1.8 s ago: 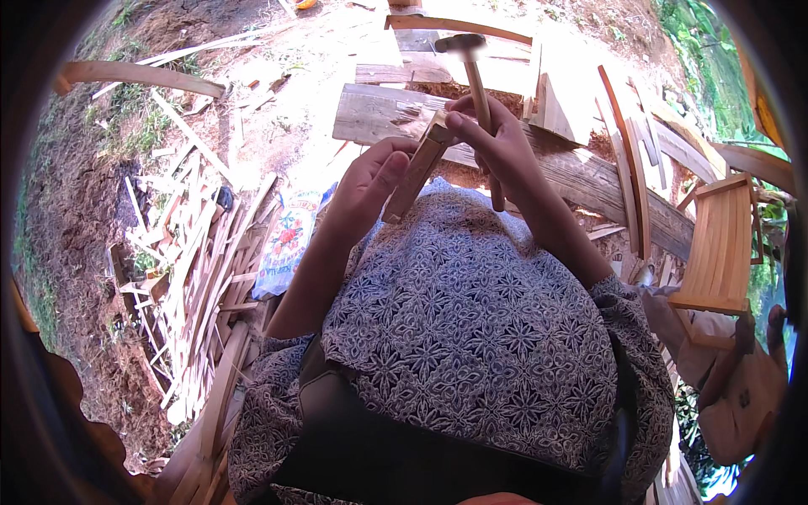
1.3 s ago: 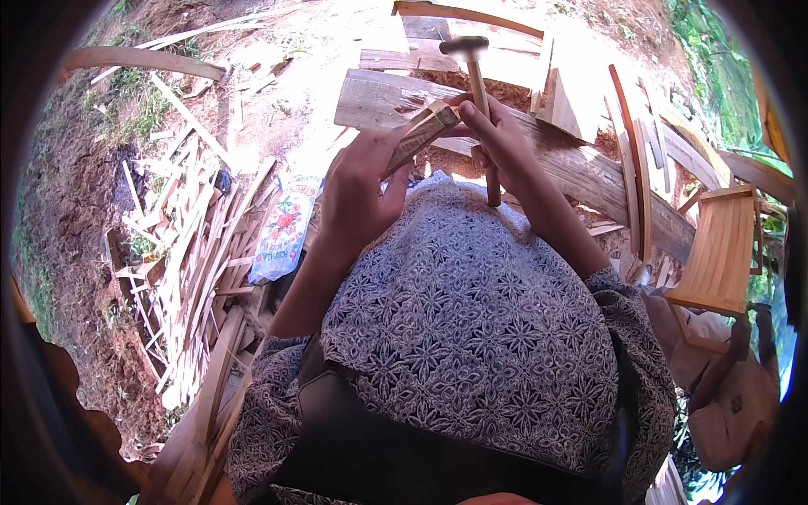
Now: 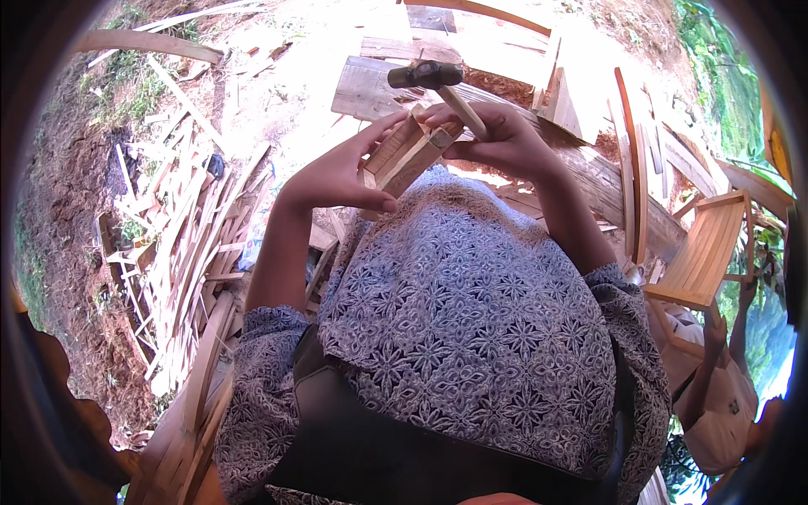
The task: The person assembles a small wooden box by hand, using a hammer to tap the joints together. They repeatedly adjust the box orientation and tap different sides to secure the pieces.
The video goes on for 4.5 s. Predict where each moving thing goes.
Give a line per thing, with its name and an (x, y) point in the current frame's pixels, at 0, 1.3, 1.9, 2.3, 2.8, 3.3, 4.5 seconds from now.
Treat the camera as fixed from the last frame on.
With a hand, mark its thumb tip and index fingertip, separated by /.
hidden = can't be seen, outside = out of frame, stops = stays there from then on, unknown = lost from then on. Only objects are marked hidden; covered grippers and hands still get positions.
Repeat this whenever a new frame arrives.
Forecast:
small wooden box: (407, 157) (375, 108) stops
wooden-handled hammer: (452, 98) (442, 85) (422, 96) stops
left hand: (396, 205)/(401, 111) (400, 126)/(340, 95) stops
right hand: (447, 151)/(428, 124) (436, 106)/(437, 89) (431, 107)/(430, 88) (422, 108)/(422, 90) (431, 99)/(431, 80) stops

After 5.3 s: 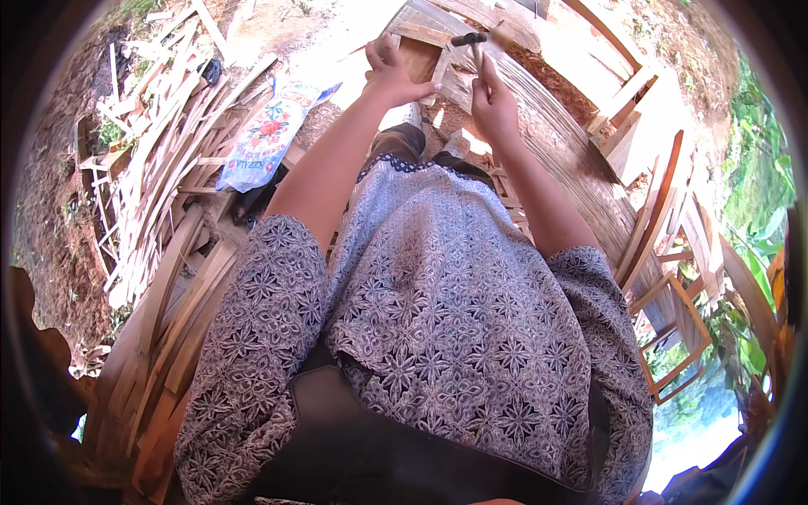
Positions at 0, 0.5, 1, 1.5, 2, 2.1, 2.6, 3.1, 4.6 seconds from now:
small wooden box: (418, 58) (422, 57) (421, 56) (425, 54) (429, 60) (443, 71) (466, 80) (483, 76) (400, 44)
wooden-handled hammer: (478, 62) (516, 54) (511, 49) (490, 55) (485, 64) (532, 76) (543, 113) (545, 162) (576, 154)
left hand: (437, 89)/(379, 35) (439, 89)/(381, 35) (440, 88)/(381, 35) (443, 88)/(387, 34) (448, 92)/(397, 33) (458, 97)/(407, 37) (463, 90)/(420, 47) (464, 78)/(460, 67) (366, 44)/(380, 42)
right hand: (474, 82)/(483, 56) (493, 77)/(506, 51) (488, 78)/(497, 49) (493, 75)/(500, 53) (489, 85)/(496, 66) (509, 93)/(522, 72) (530, 127)/(533, 116) (541, 171)/(539, 163) (561, 166)/(556, 180)

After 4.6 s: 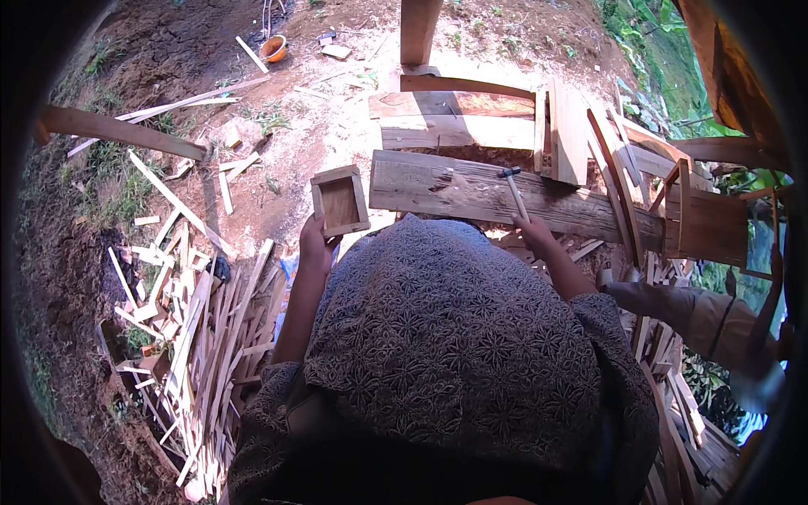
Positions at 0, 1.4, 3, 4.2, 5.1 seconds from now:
small wooden box: (340, 202) (431, 332) (432, 299) (391, 192) (390, 180)
wooden-handled hammer: (516, 197) (495, 158) stops
curved knife: hidden (474, 275) (397, 259) (519, 160) (519, 160)
left hand: (318, 214)/(327, 207) (422, 350)/(432, 342) (420, 308)/(422, 312) (381, 203)/(380, 202) (358, 205)/(372, 192)
right hand: (510, 215)/(516, 229) (465, 264)/(474, 265) (434, 251)/(427, 250) (487, 190)/(487, 195) (420, 173)/(408, 173)

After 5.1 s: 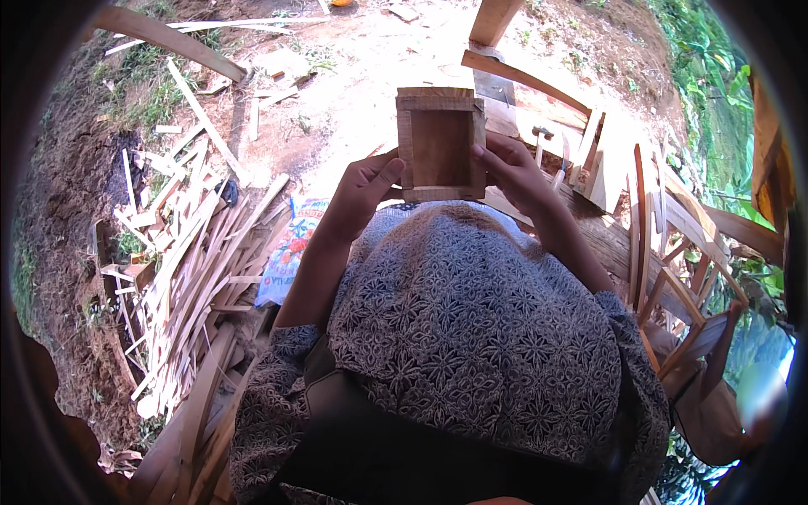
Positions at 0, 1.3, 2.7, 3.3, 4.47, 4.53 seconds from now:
small wooden box: (441, 145) (454, 141) (435, 166) (423, 162) (420, 172) (422, 173)
left hand: (400, 161)/(417, 153) (407, 162)/(423, 152) (414, 164)/(420, 163) (404, 169)/(424, 175) (427, 198)/(410, 155) (432, 200)/(421, 154)
right hand: (474, 148)/(459, 145) (487, 151)/(469, 143) (462, 160)/(455, 163) (500, 109)/(498, 121) (491, 118)/(498, 111) (488, 120)/(495, 115)

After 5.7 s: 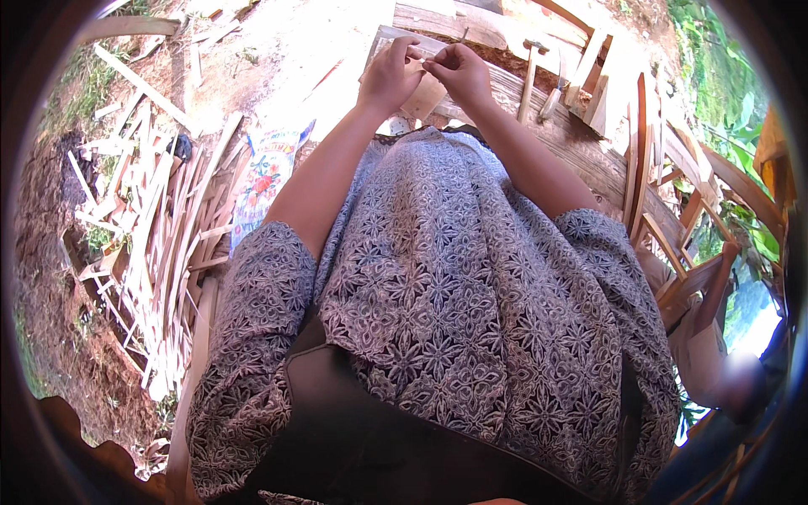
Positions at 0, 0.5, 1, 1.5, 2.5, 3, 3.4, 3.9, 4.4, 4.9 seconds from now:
small wooden box: (422, 91) (423, 94) (422, 89) (417, 89) (421, 70) (412, 68) (401, 70) stops
curved knife: (554, 96) (554, 96) (554, 96) (554, 96) (554, 96) (554, 96) (554, 96) (554, 96) (583, 126) (573, 103)
small metal nail: (422, 61) (416, 64) (411, 57) (426, 53) (414, 79) (418, 82) (404, 87) (395, 83) stops
left hand: (423, 69)/(416, 45) (422, 65)/(419, 49) (415, 64)/(409, 53) (414, 58)/(423, 53) (417, 81)/(411, 75) (420, 86)/(418, 81) (405, 87)/(403, 83) (397, 83)/(394, 78) stops
right hand: (425, 64)/(438, 62) (420, 64)/(439, 67) (521, 82)/(515, 98) (491, 95)/(490, 110) (463, 68)/(458, 65) (453, 69)/(452, 68) (445, 71)/(443, 72) (528, 83)/(523, 84) (537, 93)/(536, 92) (531, 87)/(552, 76)

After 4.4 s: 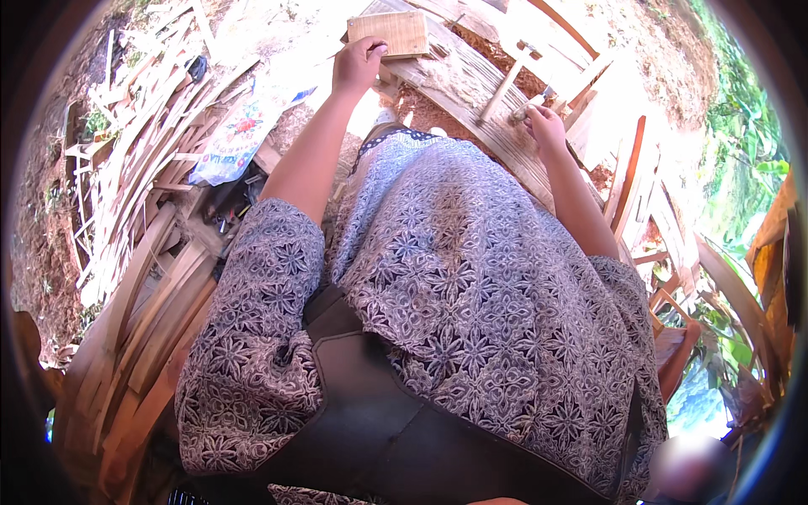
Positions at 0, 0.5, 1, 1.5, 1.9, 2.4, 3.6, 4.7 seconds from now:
small wooden box: (389, 35) (388, 36) (385, 35) (367, 30) stops
wooden-handled hammer: (505, 83) (505, 83) (505, 83) (505, 83) (505, 83) (494, 63) (362, 43) (312, 44)
curved knife: (540, 98) (544, 94) (540, 91) (524, 13) (499, 11) stops
small metal nail: (383, 48) (382, 50) (380, 48) (361, 46) (361, 49) (360, 45) (367, 44) (368, 44)
left hand: (384, 47)/(382, 43) (384, 49)/(382, 44) (380, 48)/(379, 45) (360, 46)/(359, 42) (362, 49)/(360, 46) (361, 46)/(359, 43) (366, 45)/(364, 41) (368, 48)/(365, 44)
right hand: (526, 106)/(527, 108) (522, 101)/(550, 99) (521, 101)/(548, 101) (534, 39)/(542, 25) (514, 44)/(528, 47) (491, 73)/(505, 77) (418, 72)/(426, 80) (393, 74)/(395, 67)

